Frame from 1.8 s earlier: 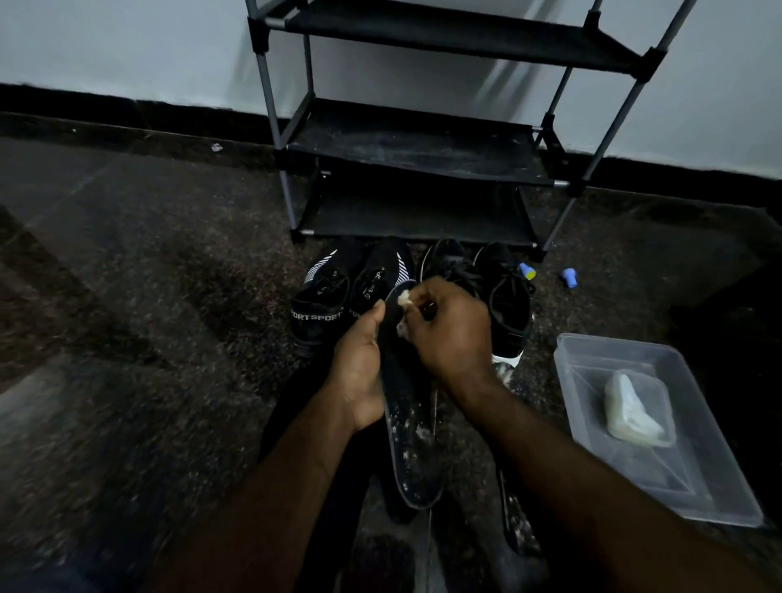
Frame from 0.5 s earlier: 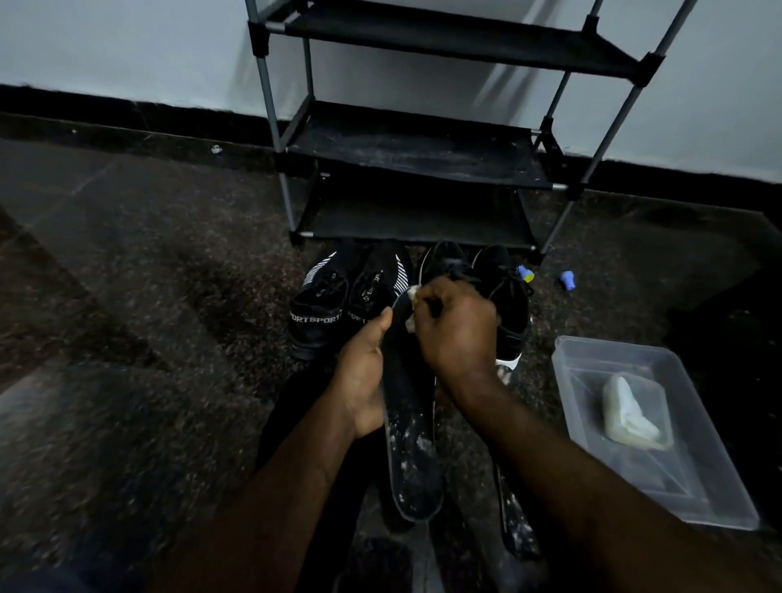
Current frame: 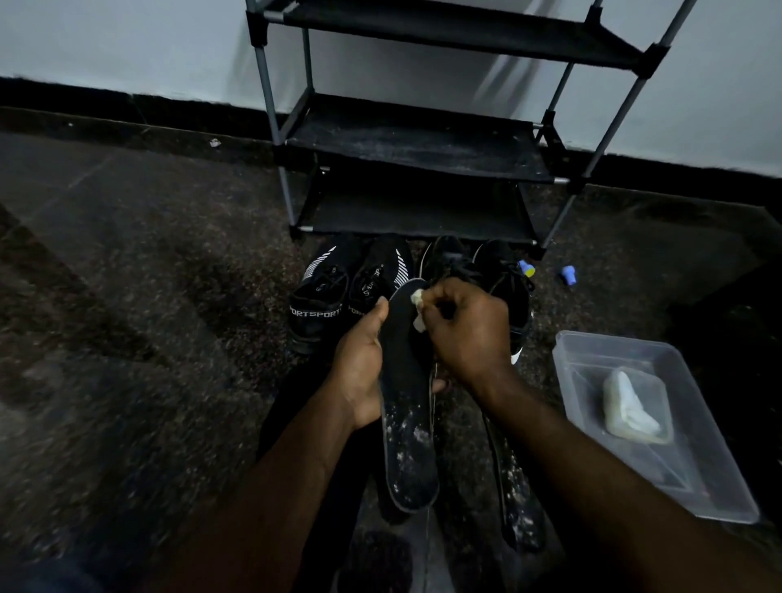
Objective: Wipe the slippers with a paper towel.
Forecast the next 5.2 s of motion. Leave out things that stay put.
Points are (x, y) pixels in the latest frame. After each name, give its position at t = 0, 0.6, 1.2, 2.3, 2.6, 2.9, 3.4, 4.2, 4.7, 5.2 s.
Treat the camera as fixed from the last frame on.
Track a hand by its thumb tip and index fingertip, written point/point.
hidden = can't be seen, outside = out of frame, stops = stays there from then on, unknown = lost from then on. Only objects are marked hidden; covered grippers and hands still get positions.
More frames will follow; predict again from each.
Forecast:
black insole with light edging: (408, 394) (402, 384) (419, 342) (408, 348) (411, 342) (404, 342) (414, 345) (409, 344) (410, 335) (402, 320)
crumpled paper towel: (418, 303) (406, 370) (428, 336) (405, 345) (394, 335) (409, 342) (452, 283) (409, 341) (393, 348) (384, 334)
left hand: (384, 302)/(432, 316) (361, 298)/(413, 315) (393, 309)/(450, 331) (374, 298)/(440, 329) (375, 299)/(433, 333) (369, 297)/(434, 320) (391, 301)/(447, 320) (386, 299)/(439, 318) (384, 300)/(439, 326) (370, 294)/(433, 315)
right hand: (426, 301)/(425, 302) (415, 372)/(414, 367) (443, 348)/(434, 331) (412, 356)/(410, 355) (400, 340)/(395, 337) (412, 346)/(414, 346) (461, 290)/(456, 287) (419, 339)/(418, 339) (401, 355)/(395, 353) (390, 339)/(385, 336)

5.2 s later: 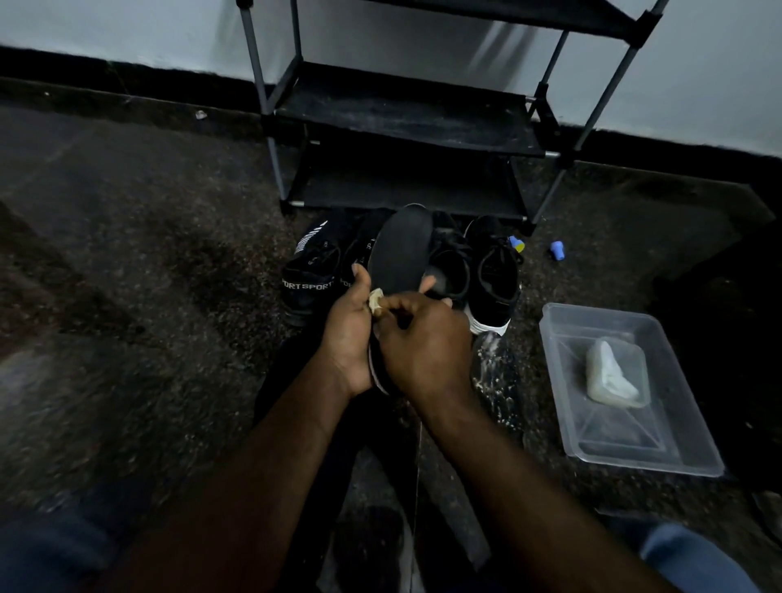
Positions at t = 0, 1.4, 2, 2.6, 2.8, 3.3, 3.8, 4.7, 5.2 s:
black insole with light edging: (393, 290) (370, 289) (379, 288) (391, 295) (388, 291) (397, 297) (399, 295) (419, 274) (405, 264)
crumpled paper towel: (375, 301) (362, 352) (379, 339) (384, 287) (370, 310) (411, 283) (402, 311) (420, 303) (388, 349)
left hand: (361, 264)/(423, 285) (335, 260)/(398, 268) (343, 262)/(406, 273) (371, 268)/(418, 281) (366, 267)/(414, 282) (375, 270)/(421, 285) (374, 273)/(424, 286) (397, 280)/(437, 291) (377, 279)/(418, 283)
right hand: (381, 306)/(376, 303) (370, 371)/(361, 368) (389, 341)/(379, 343) (399, 299)/(389, 287) (384, 331)/(376, 323) (421, 295)/(418, 288) (414, 324)/(405, 316) (440, 313)/(433, 305) (396, 365)/(385, 348)

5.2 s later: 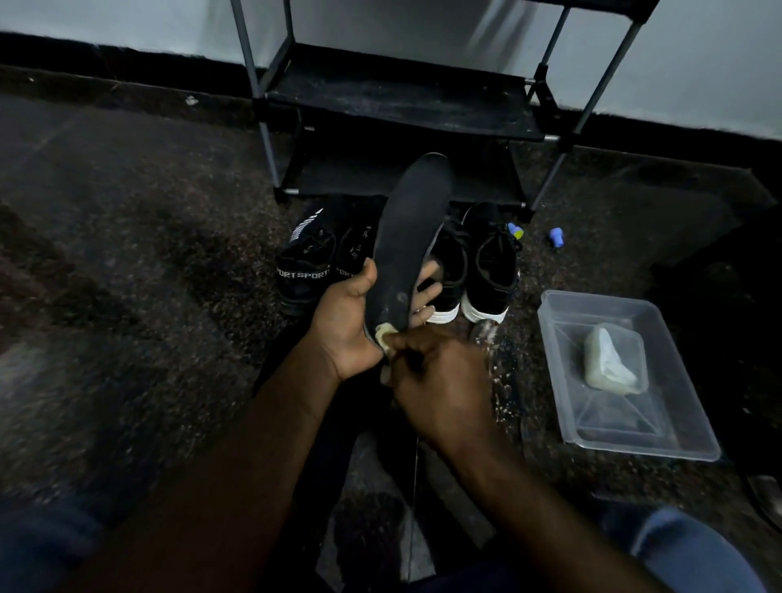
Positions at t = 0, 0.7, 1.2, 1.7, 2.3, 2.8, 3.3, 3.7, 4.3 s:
black insole with light edging: (402, 251) (400, 246) (419, 270) (411, 261) (399, 253) (399, 247) (400, 249) (402, 254) (398, 248)
crumpled paper towel: (385, 336) (423, 283) (414, 292) (388, 326) (382, 329) (391, 294) (412, 274) (415, 273) (406, 280)
left hand: (373, 266)/(415, 270) (380, 264)/(420, 270) (395, 276)/(430, 285) (384, 270)/(425, 279) (375, 272)/(418, 276) (378, 269)/(423, 274) (376, 266)/(415, 270) (384, 271)/(418, 273) (377, 270)/(415, 272)
right hand: (393, 353)/(382, 336) (440, 283)/(434, 276) (425, 304)/(413, 292) (396, 337)/(386, 340) (390, 342)/(379, 329) (405, 307)/(397, 308) (426, 287)/(419, 282) (426, 287)/(424, 282) (416, 293)/(416, 293)

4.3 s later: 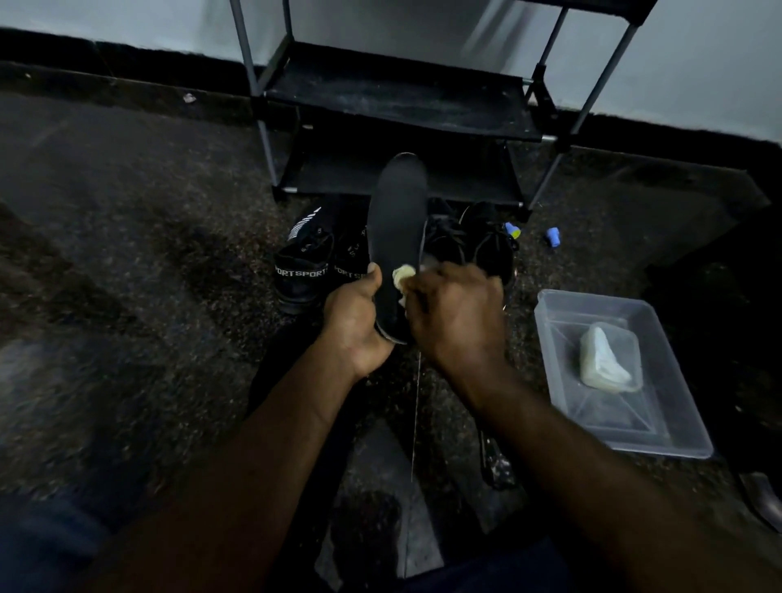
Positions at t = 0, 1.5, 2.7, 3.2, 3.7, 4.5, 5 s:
black insole with light edging: (396, 247) (387, 235) (387, 235) (385, 247) (391, 245) (394, 390) (393, 391)
crumpled paper towel: (403, 279) (411, 304) (378, 317) (380, 325) (449, 325) (418, 424) (423, 424)
left hand: (375, 268)/(412, 271) (363, 252)/(411, 258) (371, 251)/(417, 267) (368, 255)/(412, 271) (369, 264)/(413, 270) (374, 404)/(382, 395) (372, 420)/(364, 424)
right hand: (414, 291)/(413, 292) (424, 317)/(413, 293) (382, 319)/(374, 309) (392, 332)/(380, 322) (454, 328)/(449, 318) (416, 426)/(417, 423) (419, 425)/(420, 424)

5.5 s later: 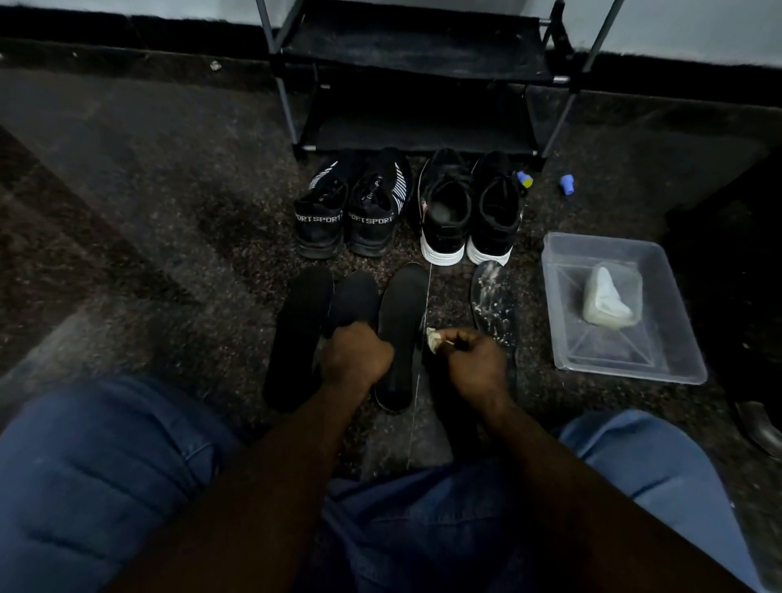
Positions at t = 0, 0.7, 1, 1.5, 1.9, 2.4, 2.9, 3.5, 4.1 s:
black insole with heavy white specks: (495, 324) (495, 324) (512, 314) (503, 303) (425, 229) (266, 150) (244, 82) (256, 99) (276, 99)
crumpled paper towel: (434, 340) (487, 275) (492, 269) (479, 255) (421, 186) (358, 134) (351, 104) (328, 124) (360, 89)
left hand: (379, 343)/(368, 343) (474, 285)/(464, 279) (479, 274)/(467, 269) (472, 271)/(468, 275) (409, 208)/(414, 203) (325, 129)/(383, 150) (328, 117)/(375, 116) (323, 121)/(362, 124) (333, 125)/(371, 128)
right hand: (431, 338)/(433, 339) (489, 272)/(489, 271) (495, 269)/(496, 271) (483, 257)/(479, 254) (427, 191)/(425, 185) (364, 138)/(364, 130) (356, 107)/(358, 91) (332, 132)/(335, 125) (364, 91)/(372, 92)

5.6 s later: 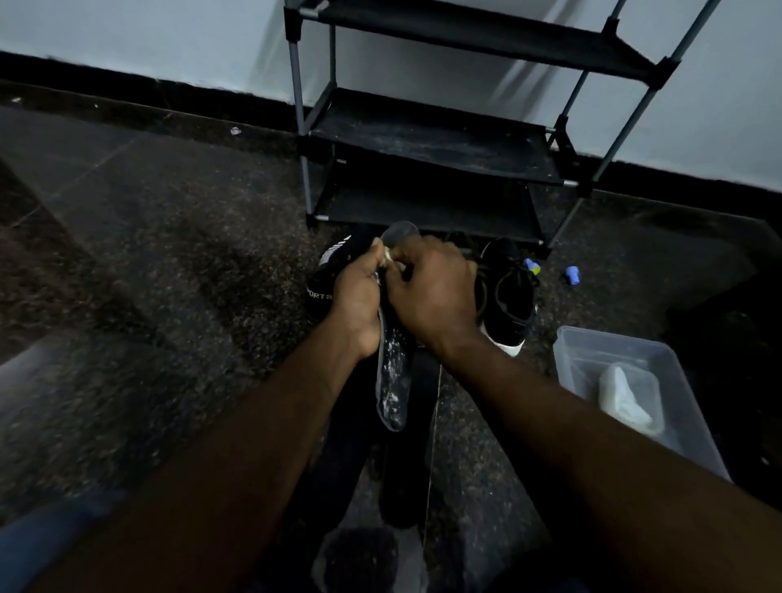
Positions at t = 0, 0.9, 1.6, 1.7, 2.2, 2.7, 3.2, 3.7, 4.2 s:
black insole with heavy white specks: (395, 333) (398, 326) (437, 327) (441, 332) (420, 341) (431, 351) (430, 352) (434, 356) (435, 362)
crumpled paper towel: (387, 256) (399, 253) (435, 251) (457, 252) (422, 265) (461, 250) (427, 258) (453, 260) (440, 265)
left hand: (381, 242)/(415, 254) (392, 243)/(420, 263) (432, 242)/(460, 254) (439, 250)/(470, 264) (415, 258)/(442, 272) (430, 267)/(457, 271) (423, 257)/(449, 269) (432, 267)/(461, 281) (432, 272)/(458, 286)
right hand: (392, 262)/(393, 257) (400, 256)/(406, 254) (443, 257)/(444, 253) (464, 254)/(464, 250) (427, 275)/(430, 271) (467, 256)/(469, 255) (434, 273)/(430, 260) (461, 266)/(462, 262) (445, 271)/(444, 266)

